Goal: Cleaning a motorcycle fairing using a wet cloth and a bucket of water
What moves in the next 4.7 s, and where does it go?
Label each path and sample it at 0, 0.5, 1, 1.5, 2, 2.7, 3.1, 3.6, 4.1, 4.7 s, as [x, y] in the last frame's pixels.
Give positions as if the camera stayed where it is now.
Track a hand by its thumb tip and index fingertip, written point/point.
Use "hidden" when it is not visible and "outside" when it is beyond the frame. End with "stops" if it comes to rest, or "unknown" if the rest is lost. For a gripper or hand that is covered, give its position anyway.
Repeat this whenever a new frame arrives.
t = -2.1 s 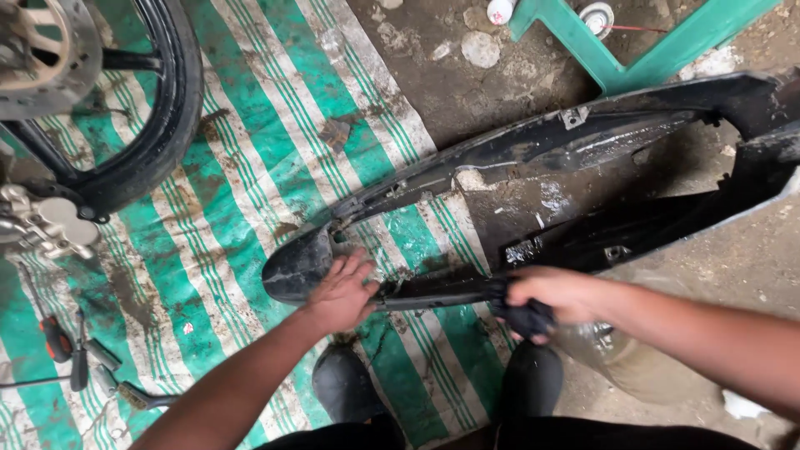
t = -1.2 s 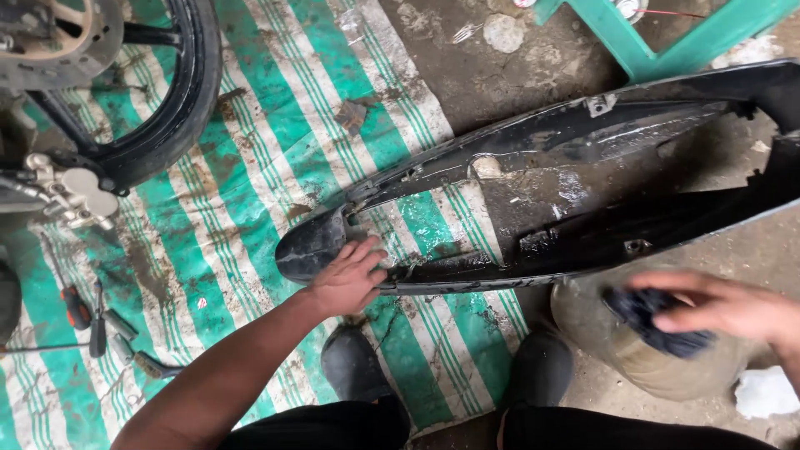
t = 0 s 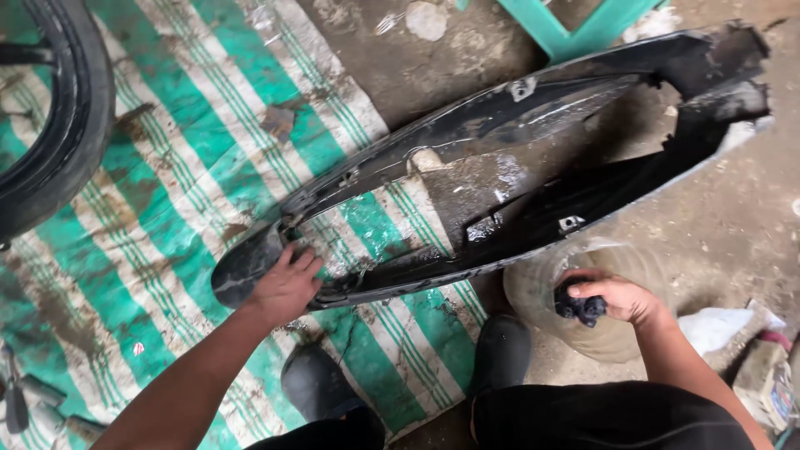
black motorcycle tail fairing: [500, 169] [491, 164] [483, 181] [472, 187] [498, 167] [789, 117] outside outside outside outside
dark wet cloth: [580, 302] [620, 270] [620, 281] [657, 204] [676, 259] [652, 285] [769, 180] outside [629, 276] [517, 294]
left hand: [308, 299]/[311, 280] [300, 305]/[309, 294] [297, 335]/[312, 310] [393, 390]/[365, 317] [524, 432]/[487, 438] [533, 185]/[545, 140] [769, 144]/[783, 72] outside [782, 93]/outside [535, 1]/outside
right hand: [568, 295]/[559, 279] [605, 246]/[591, 249] [622, 245]/[604, 254] [659, 143]/[651, 171] [703, 234]/[699, 229] [654, 267]/[651, 253] [797, 174]/[767, 162] [796, 275]/[793, 231] [512, 290]/[507, 253] [518, 299]/[508, 272]

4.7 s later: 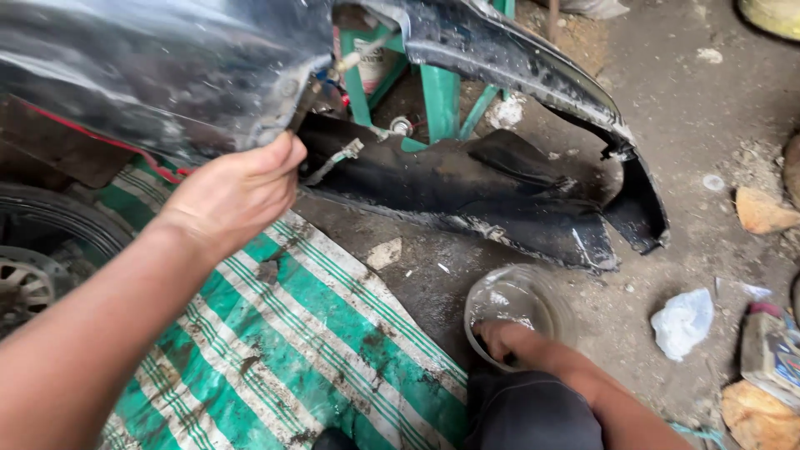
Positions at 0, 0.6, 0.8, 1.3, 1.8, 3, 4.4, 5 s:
black motorcycle tail fairing: [388, 131] [350, 151] [353, 155] [358, 171] [344, 162] [359, 173] [373, 178] [410, 156]
dark wet cloth: [490, 346] [525, 346] [528, 321] [556, 285] [399, 203] [501, 189] [574, 290] [582, 284]
left hand: [268, 183]/[278, 161] [264, 179]/[269, 167] [260, 177]/[263, 165] [255, 196]/[255, 182] [263, 206]/[263, 186] [258, 196]/[263, 177] [255, 216]/[258, 201] [299, 176]/[270, 170]
right hand: [490, 350]/[477, 329] [516, 335]/[516, 329] [525, 313]/[531, 307] [566, 274]/[561, 265] [404, 200]/[390, 200] [480, 189]/[484, 175] [584, 259]/[574, 273] [592, 250]/[580, 261]

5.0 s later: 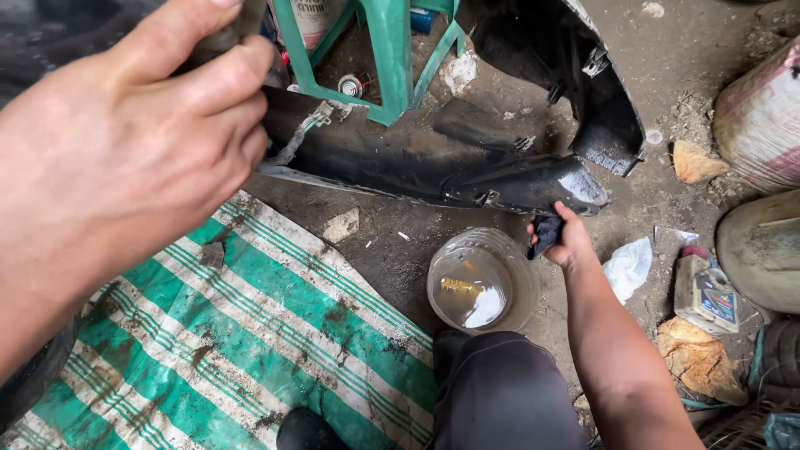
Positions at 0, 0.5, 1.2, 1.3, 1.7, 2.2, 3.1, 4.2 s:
black motorcycle tail fairing: [375, 106] [371, 81] [374, 121] [382, 141] [413, 216] [420, 217] [410, 198] [407, 188]
dark wet cloth: [545, 234] [540, 242] [619, 179] [647, 160] [624, 106] [597, 166] hidden [476, 317]
left hand: [256, 116]/[219, 110] [258, 110]/[258, 112] [276, 250]/[256, 175] [289, 264]/[261, 201] [309, 295]/[276, 266] [285, 290]/[258, 287] [255, 240]/[274, 278] [322, 272]/[285, 218]
right hand: [554, 201]/[543, 213] [557, 196]/[532, 221] [626, 146]/[624, 147] [648, 122]/[646, 134] [598, 83]/[614, 99] [575, 164]/[580, 161] [470, 322]/[475, 317] [484, 303]/[483, 294]

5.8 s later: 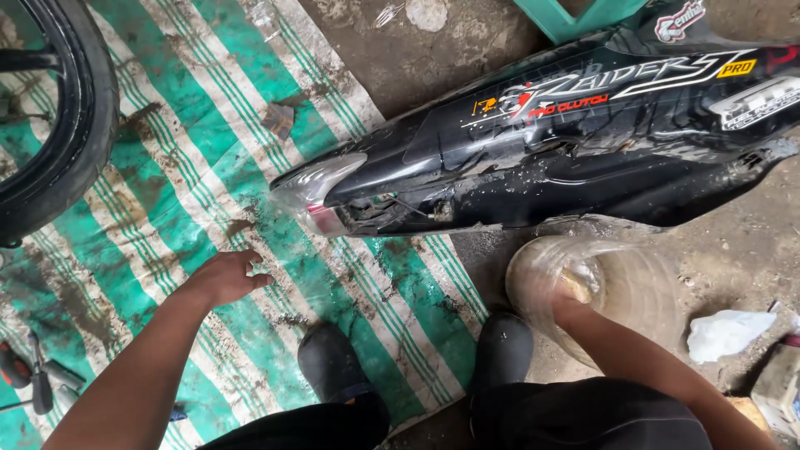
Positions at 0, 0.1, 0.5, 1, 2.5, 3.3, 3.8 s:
dark wet cloth: hidden hidden [653, 258] [502, 171] [581, 319] [780, 243] [520, 304]
left hand: [273, 277]/[260, 260] [274, 276]/[262, 260] [302, 269]/[292, 248] [310, 279]/[302, 262] [321, 299]/[313, 277] [301, 295]/[294, 276] [305, 305]/[298, 284]
right hand: [541, 298]/[546, 286] [545, 311]/[552, 302] [657, 265]/[648, 241] [494, 184]/[482, 174] [576, 319]/[567, 301] [786, 265]/[772, 228] [520, 320]/[525, 292]

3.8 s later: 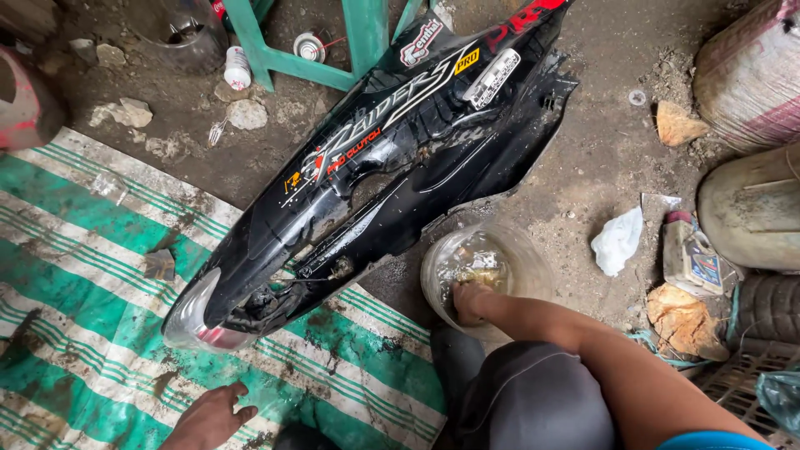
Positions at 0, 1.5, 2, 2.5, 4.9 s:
dark wet cloth: [458, 297] [485, 296] [490, 284] [494, 272] [574, 143]
right hand: [463, 312]/[458, 284] [473, 308]/[461, 291] [454, 307]/[451, 300] [509, 264]/[474, 255] [573, 164]/[575, 134]

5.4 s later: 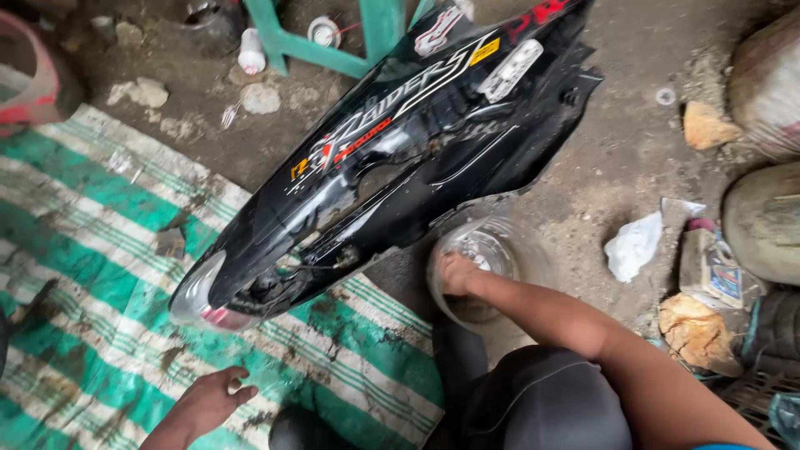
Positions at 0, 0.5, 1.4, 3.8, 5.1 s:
dark wet cloth: [519, 234] [463, 298] [606, 33] hidden [479, 279]
left hand: [256, 387]/[248, 375] [262, 393]/[254, 381] [245, 397]/[235, 386] [304, 361]/[302, 331] [209, 286]/[220, 263]
right hand: [439, 289]/[442, 271] [455, 309]/[453, 290] [602, 30]/[600, 46] unknown

